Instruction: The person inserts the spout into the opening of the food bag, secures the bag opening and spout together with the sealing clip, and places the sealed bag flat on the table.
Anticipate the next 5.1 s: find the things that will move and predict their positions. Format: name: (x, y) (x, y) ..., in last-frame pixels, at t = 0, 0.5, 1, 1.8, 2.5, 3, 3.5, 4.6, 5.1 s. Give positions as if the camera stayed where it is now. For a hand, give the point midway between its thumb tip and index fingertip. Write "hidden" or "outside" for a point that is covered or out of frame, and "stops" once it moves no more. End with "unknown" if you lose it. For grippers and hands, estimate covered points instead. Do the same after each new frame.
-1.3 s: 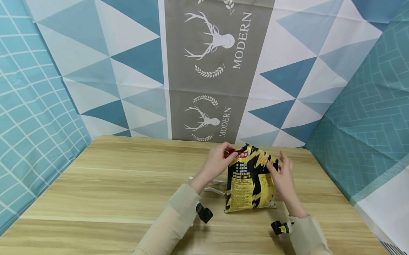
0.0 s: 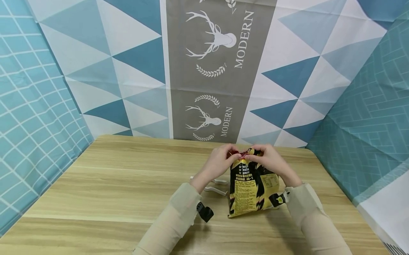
white sealing clip: (215, 187) (215, 187) (215, 187) (216, 186) (215, 183) (216, 171) (218, 167) (233, 163) (236, 162)
left hand: (237, 155) (239, 156) (223, 158) (206, 182) (199, 189) (200, 180) (202, 174) (218, 171) (223, 166)

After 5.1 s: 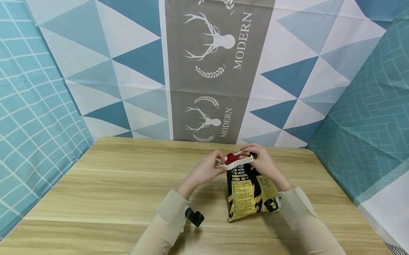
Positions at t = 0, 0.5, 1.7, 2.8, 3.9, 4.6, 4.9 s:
yellow and black snack bag: (251, 188) (249, 189) (248, 187) (246, 186) (235, 188) (226, 190) (224, 190)
white sealing clip: (236, 162) (239, 161) (237, 159) (235, 159) (223, 157) (214, 158) (212, 158)
left hand: (222, 167) (225, 163) (222, 164) (222, 163) (205, 164) (195, 165) (194, 165)
right hand: (236, 157) (237, 156) (247, 149) (246, 152) (245, 166) (239, 168) (240, 170)

